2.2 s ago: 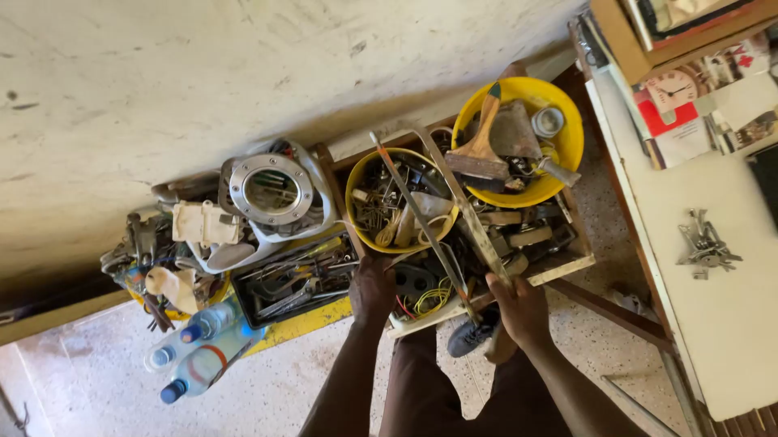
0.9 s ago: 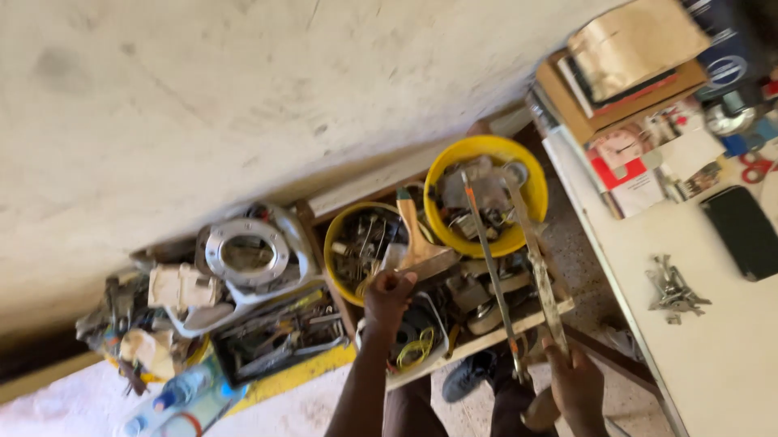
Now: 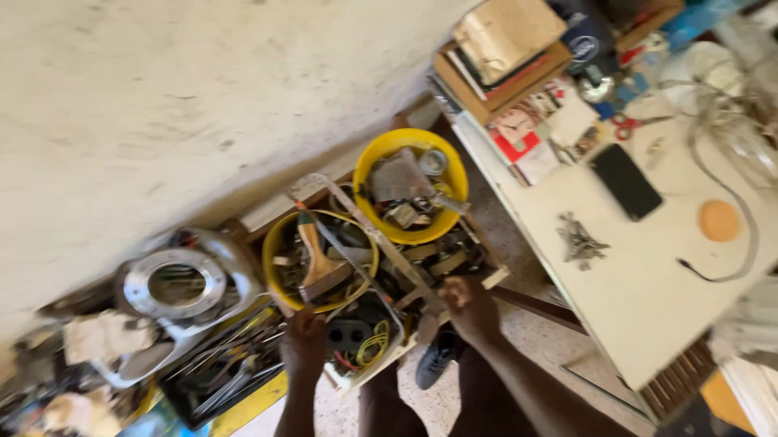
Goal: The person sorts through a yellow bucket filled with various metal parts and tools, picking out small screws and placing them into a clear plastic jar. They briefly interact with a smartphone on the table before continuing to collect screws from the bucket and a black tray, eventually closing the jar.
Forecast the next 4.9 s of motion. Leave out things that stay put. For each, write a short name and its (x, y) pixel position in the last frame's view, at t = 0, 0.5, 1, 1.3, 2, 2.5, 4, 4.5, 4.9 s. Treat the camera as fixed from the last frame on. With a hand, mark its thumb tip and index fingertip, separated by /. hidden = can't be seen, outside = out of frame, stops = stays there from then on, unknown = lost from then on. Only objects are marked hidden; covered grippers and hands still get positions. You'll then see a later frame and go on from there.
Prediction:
hacksaw: (371, 255) (371, 253) (431, 234) (436, 239) (422, 230) (410, 225) stops
wooden paintbrush with green tip: (319, 261) (319, 261) (323, 263) (325, 261) (409, 277) (401, 274) stops
left hand: (322, 318)/(316, 309) (305, 340)/(312, 326) (314, 302)/(307, 294) (324, 286)/(321, 277) (389, 300)/(387, 289) (309, 290)/(310, 294) (312, 288)/(302, 281) (361, 278)/(341, 252) (338, 210)/(338, 202)
right hand: (441, 294)/(449, 283) (424, 291)/(426, 285) (483, 287)/(490, 305) (489, 278)/(490, 291) (475, 264)/(484, 252) (420, 344)/(419, 339) (380, 336)/(383, 327) (374, 318)/(377, 313) (396, 349)/(397, 346)

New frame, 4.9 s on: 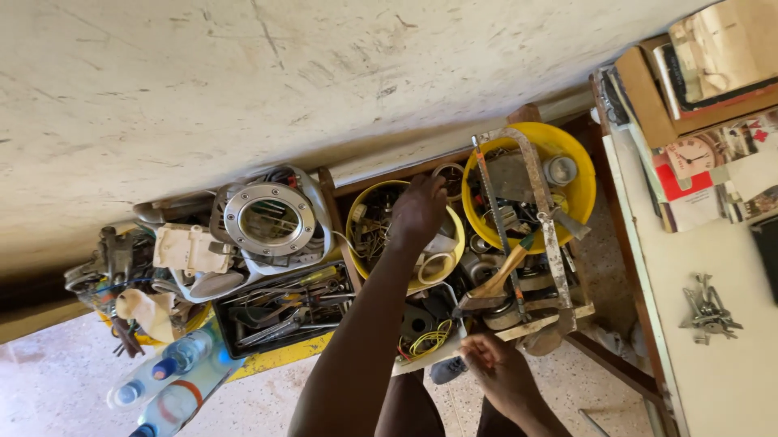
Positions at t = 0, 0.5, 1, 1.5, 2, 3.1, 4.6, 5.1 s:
hacksaw: (525, 233) (525, 233) (525, 233) (525, 233) (525, 233) (698, 342) hidden hidden
left hand: (445, 189)/(443, 179) (381, 333)/(389, 321) (387, 360)/(397, 347) (375, 332)/(386, 325) (396, 355)/(408, 343) (422, 370)/(428, 356) (378, 393)/(385, 379) (423, 380)/(430, 366)
right hand: (463, 353)/(461, 349) (440, 247)/(438, 246) (404, 240)/(413, 236) (434, 213)/(444, 204) (459, 211)/(454, 193) (725, 412)/(725, 413) (467, 187)/(471, 189) (463, 190)/(447, 177)

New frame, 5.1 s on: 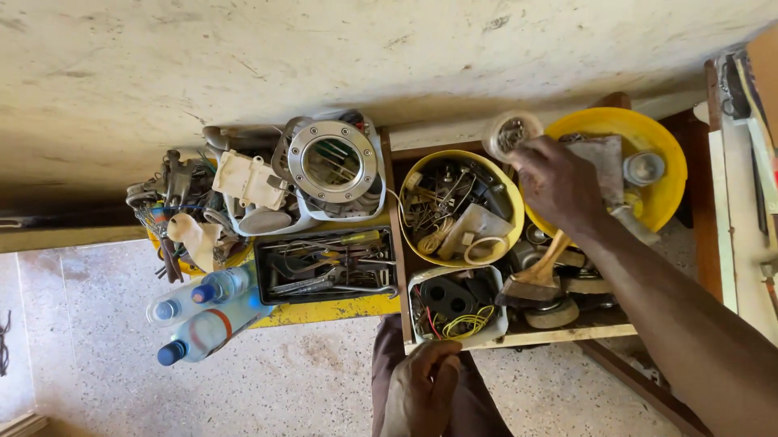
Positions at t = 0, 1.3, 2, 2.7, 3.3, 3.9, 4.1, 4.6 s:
small clear plastic jar of screws: (512, 136) (384, 307) (392, 284) (399, 300) (399, 298) (404, 296) (402, 290) (404, 284)
left hand: (452, 358)/(460, 346) (417, 330)/(367, 279) (422, 311)/(377, 261) (427, 317)/(386, 273) (424, 318)/(384, 272) (430, 321)/(389, 271) (428, 316)/(386, 268) (431, 311)/(389, 264)
right hand: (524, 169)/(511, 151) (431, 232)/(430, 234) (459, 220)/(458, 210) (459, 237)/(449, 229) (445, 228)/(439, 223) (462, 228)/(460, 220) (467, 226)/(467, 217) (477, 224)/(476, 219)

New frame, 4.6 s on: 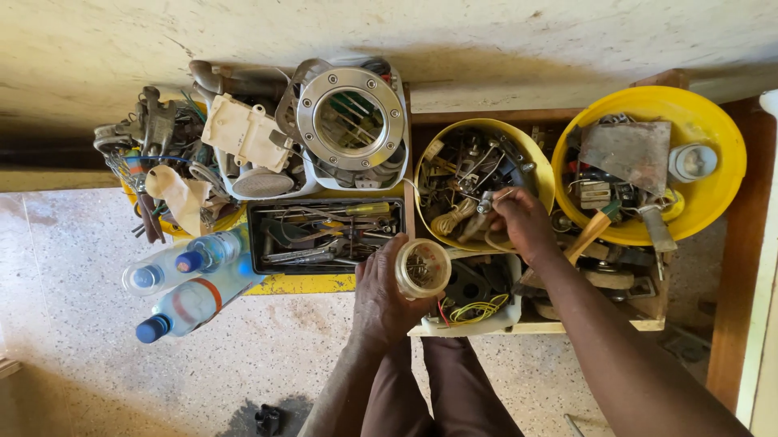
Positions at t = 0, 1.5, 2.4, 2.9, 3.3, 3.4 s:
small clear plastic jar of screws: (422, 267) (417, 278) (414, 281) (406, 272) (412, 269) (413, 265)
left hand: (445, 295)/(404, 242) (435, 300)/(396, 245) (429, 302)/(392, 247) (431, 297)/(385, 239) (431, 291)/(397, 236) (431, 289)/(404, 237)
right hand: (496, 202)/(495, 196) (480, 191)/(477, 195) (440, 198)/(431, 180) (441, 199)/(445, 201) (478, 207)/(473, 208) (474, 222)/(468, 219)

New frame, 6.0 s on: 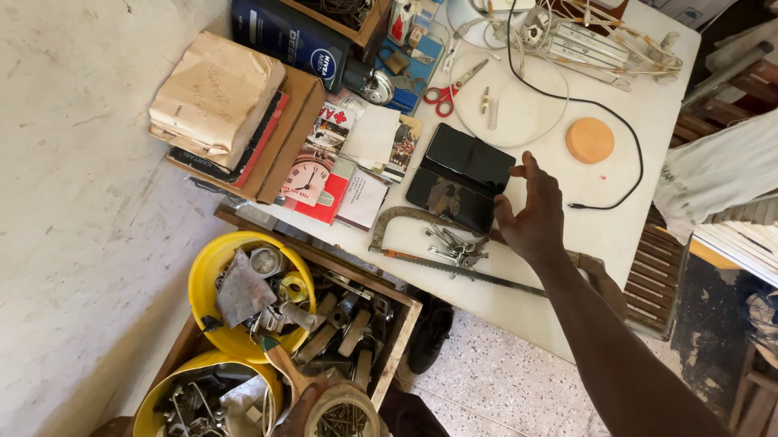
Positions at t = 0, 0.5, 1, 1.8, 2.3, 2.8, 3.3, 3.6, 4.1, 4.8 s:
small clear plastic jar of screws: hidden hidden (345, 421) (348, 416) (350, 416) (345, 421) outside outside outside outside
right hand: (503, 201)/(528, 155) (481, 185)/(481, 150) (509, 186)/(514, 138) (507, 170)/(504, 125) (466, 177)/(482, 140) (487, 215)/(485, 213) (291, 402)/(285, 388) outside/(227, 432) (233, 424)/(238, 423) (215, 427)/(218, 425)

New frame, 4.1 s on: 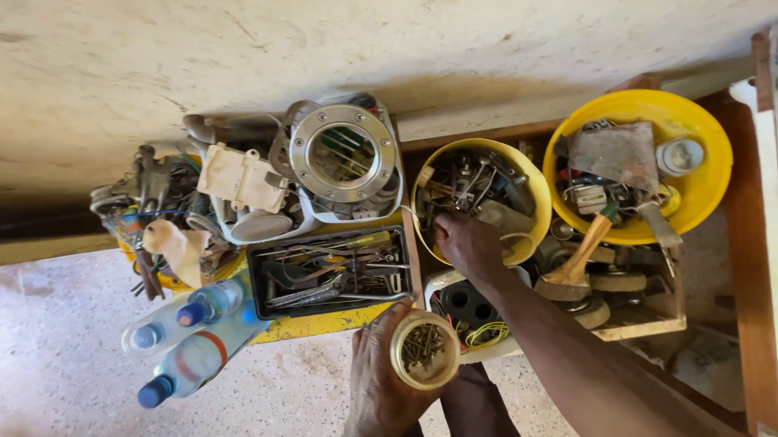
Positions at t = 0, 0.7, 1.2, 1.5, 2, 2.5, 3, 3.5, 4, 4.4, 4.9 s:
small clear plastic jar of screws: (424, 350) (412, 321) (410, 327) (418, 312) (412, 309) (415, 316) (416, 331) (408, 342) (406, 342) (408, 338) (406, 324)
long thin screw: hidden hidden (436, 221) (435, 312) hidden hidden hidden hidden hidden hidden hidden
left hand: (451, 360)/(400, 304) (441, 343)/(392, 281) (436, 348)/(392, 286) (444, 329)/(400, 274) (435, 328)/(395, 275) (441, 336)/(393, 278) (429, 343)/(396, 289) (430, 360)/(391, 298) (428, 358)/(388, 301) (430, 359)/(389, 296) (432, 343)/(387, 285)
right hand: (439, 228)/(438, 230) (435, 215)/(426, 215) (442, 223)/(443, 217) (449, 320)/(449, 313) (434, 319)/(412, 286) (436, 209)/(428, 198) (434, 201)/(438, 180) (502, 160)/(528, 158) (440, 212)/(440, 201) (445, 204)/(437, 194) (441, 231)/(431, 225)

